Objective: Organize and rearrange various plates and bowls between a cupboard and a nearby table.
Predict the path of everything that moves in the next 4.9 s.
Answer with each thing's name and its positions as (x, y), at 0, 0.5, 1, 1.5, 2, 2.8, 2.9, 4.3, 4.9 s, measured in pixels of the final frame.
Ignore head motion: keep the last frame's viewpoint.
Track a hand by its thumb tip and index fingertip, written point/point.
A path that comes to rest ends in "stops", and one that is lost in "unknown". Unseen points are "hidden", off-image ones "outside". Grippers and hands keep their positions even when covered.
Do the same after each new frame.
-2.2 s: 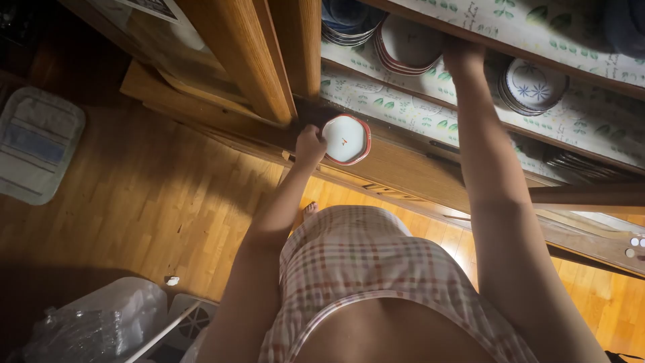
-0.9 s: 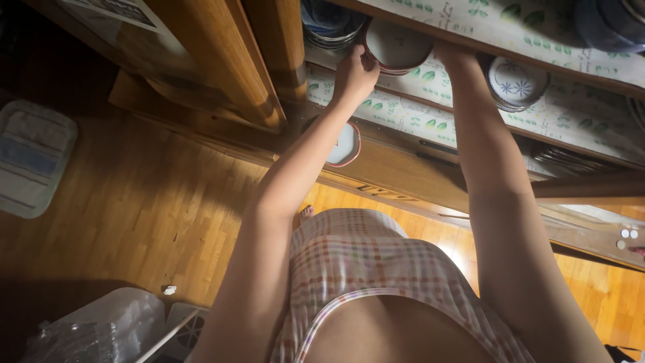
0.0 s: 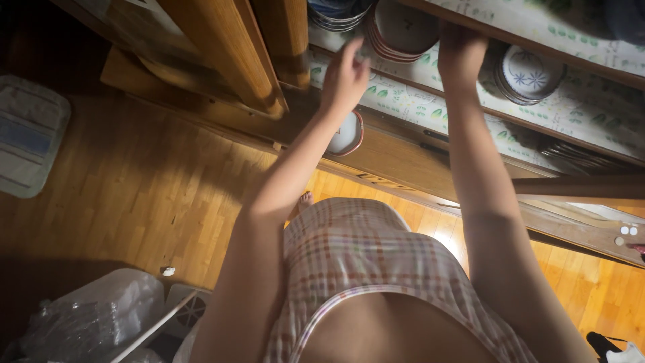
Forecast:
red-rimmed white dish: (344, 133) (337, 129) (379, 123) (425, 29) (407, 22) (399, 22) (399, 22) hidden hidden
stack of small dishes with blue starburst pattern: (531, 73) (531, 73) (531, 73) (531, 73) (531, 73) (531, 73) (522, 69) (406, 24) hidden
left hand: (368, 64)/(361, 43) (316, 132)/(311, 123) (337, 119)/(338, 125) (405, 38)/(393, 15) (389, 34)/(360, 18) (390, 36)/(367, 22) (392, 35)/(365, 9) (290, 133)/(281, 112) (322, 139)/(318, 111)
right hand: (447, 19)/(453, 18) (358, 136)/(358, 128) (408, 115)/(418, 120) (463, 10)/(461, 16) (448, 0)/outside (465, 27)/(467, 18) (499, 26)/(503, 14) (442, 10)/outside (422, 120)/(471, 119)

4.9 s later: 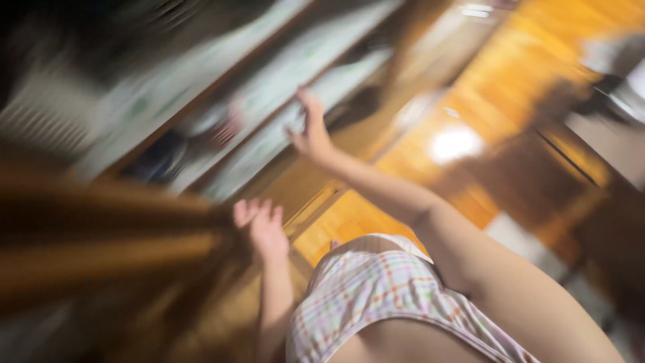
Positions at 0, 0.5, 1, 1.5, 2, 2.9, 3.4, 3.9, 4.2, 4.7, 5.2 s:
blue-rimmed white bowl: hidden hidden hidden hidden outside outside outside outside outside outside (596, 122)
left hand: (264, 210)/(242, 201) (428, 157)/(400, 135) (597, 179)/(577, 152) outside outside outside outside outside outside outside (533, 154)/(489, 163)
right hand: (289, 125)/(301, 92) (597, 210)/outside outside outside outside outside outside outside outside outside (541, 124)/(511, 107)

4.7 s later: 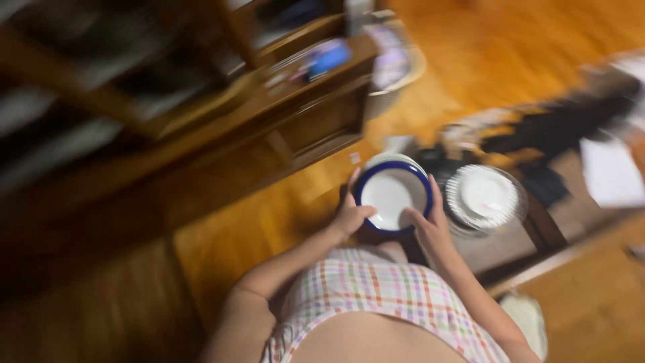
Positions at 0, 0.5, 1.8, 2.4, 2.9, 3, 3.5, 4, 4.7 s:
blue-rimmed white bowl: (393, 197) (185, 221) (9, 161) outside (25, 100) (46, 70) hidden hidden hidden
blue-rimmed white bowl: hidden hidden hidden hidden (35, 159) (35, 159) (38, 159) outside (75, 50)
left hand: (374, 208)/(361, 168) (218, 230)/(192, 222) (47, 168)/(48, 162) (60, 172)/(44, 165) (26, 163)/(5, 150) (37, 169)/(15, 154) (29, 169)/(17, 162) outside (35, 168)/(17, 161)
right hand: (407, 210)/(429, 176) (239, 205)/(233, 180) (93, 163)/(94, 142) (71, 157)/(69, 143) (74, 97)/(73, 88) (74, 65)/(78, 51) (108, 22)/(112, 23) (52, 136)/(22, 125) (81, 36)/(83, 36)

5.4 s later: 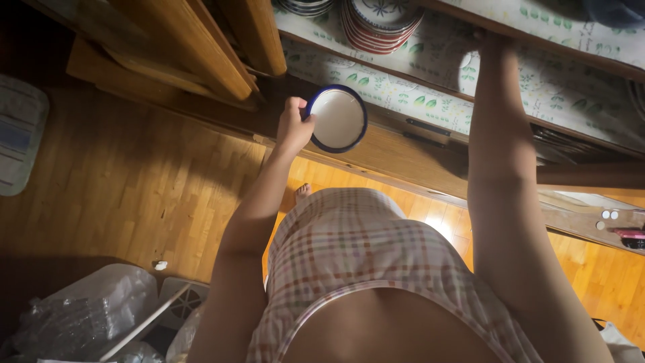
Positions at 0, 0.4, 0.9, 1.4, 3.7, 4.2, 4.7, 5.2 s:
blue-rimmed white bowl: (336, 119) (362, 113) (485, 44) hidden hidden hidden hidden hidden
small plate with blue flowers: hidden hidden hidden hidden (331, 103) (390, 123) (418, 99) (450, 42)
left hand: (314, 117)/(303, 105) (337, 111)/(324, 94) (332, 114)/(326, 98) (309, 112)/(305, 98) (306, 106)/(302, 100) (348, 139)/(342, 141) (370, 103)/(365, 94) (309, 108)/(305, 96)
right hand: (492, 11)/(481, 13) (408, 109)/(403, 102) (506, 50)/(497, 48) (508, 8)/(501, 10) outside (411, 115)/(421, 94) (444, 103)/(438, 103) (477, 47)/(471, 45)

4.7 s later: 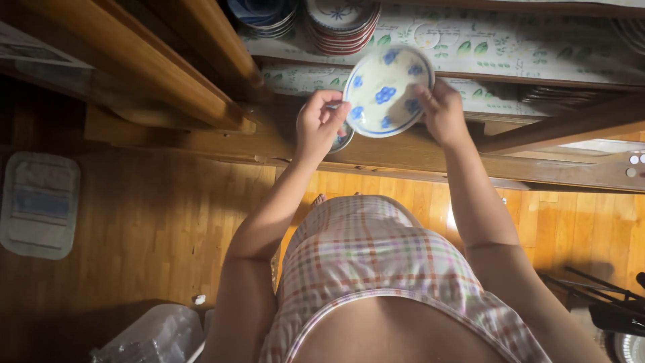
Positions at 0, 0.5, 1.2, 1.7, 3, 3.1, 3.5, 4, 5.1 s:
small plate with blue flowers: (388, 92) (415, 31) (415, 33) (415, 33) hidden hidden hidden hidden hidden
small plate with blue flowers: (340, 136) (325, 124) (350, 111) (392, 123) (420, 27) (420, 27) (420, 27) (420, 27) hidden
small plate with blue flowers: hidden hidden (316, 114) (316, 114) (344, 111) (353, 104) (402, 132) (408, 68) (414, 37)
small plate with blue flowers: hidden hidden hidden hidden hidden (334, 126) (334, 126) (334, 126) (387, 98)
left hand: (347, 107)/(341, 99) (300, 124)/(294, 114) (319, 128)/(312, 119) (346, 137)/(341, 137) (312, 123)/(307, 115) (319, 119)/(312, 111) (355, 139)/(350, 143) (341, 109)/(340, 109) (336, 92)/(339, 85)
right hand: (421, 90)/(416, 91) (445, 29)/(440, 29) (378, 122)/(378, 124) (410, 114)/(419, 104) (441, 37)/(456, 16) (425, 63)/(435, 38) (428, 112)/(435, 105) (449, 69)/(444, 80) (449, 30)/(461, 17)

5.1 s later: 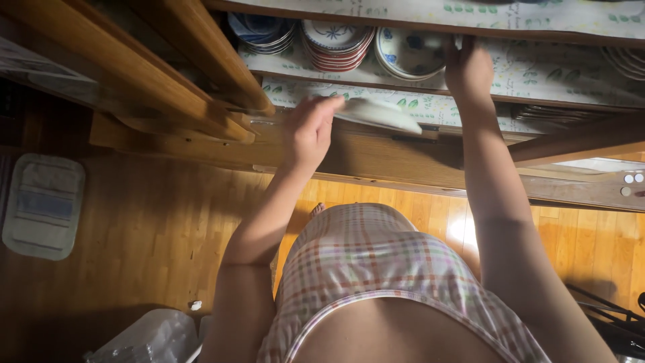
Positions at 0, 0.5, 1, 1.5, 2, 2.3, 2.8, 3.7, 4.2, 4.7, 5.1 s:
small plate with blue flowers: (375, 115) (438, 132) (421, 55) (416, 46) (411, 38) hidden hidden hidden hidden hidden hidden
left hand: (332, 105)/(336, 97) (409, 162)/(410, 159) (390, 70)/(378, 37) (378, 83)/(390, 59) (415, 197)/(432, 191) (436, 303)/(458, 305) outside outside outside outside outside
right hand: (447, 46)/(460, 33) (431, 123)/(449, 91) (450, 48)/(457, 36) (414, 61)/(418, 61) (452, 235)/(462, 224) outside outside outside outside outside outside

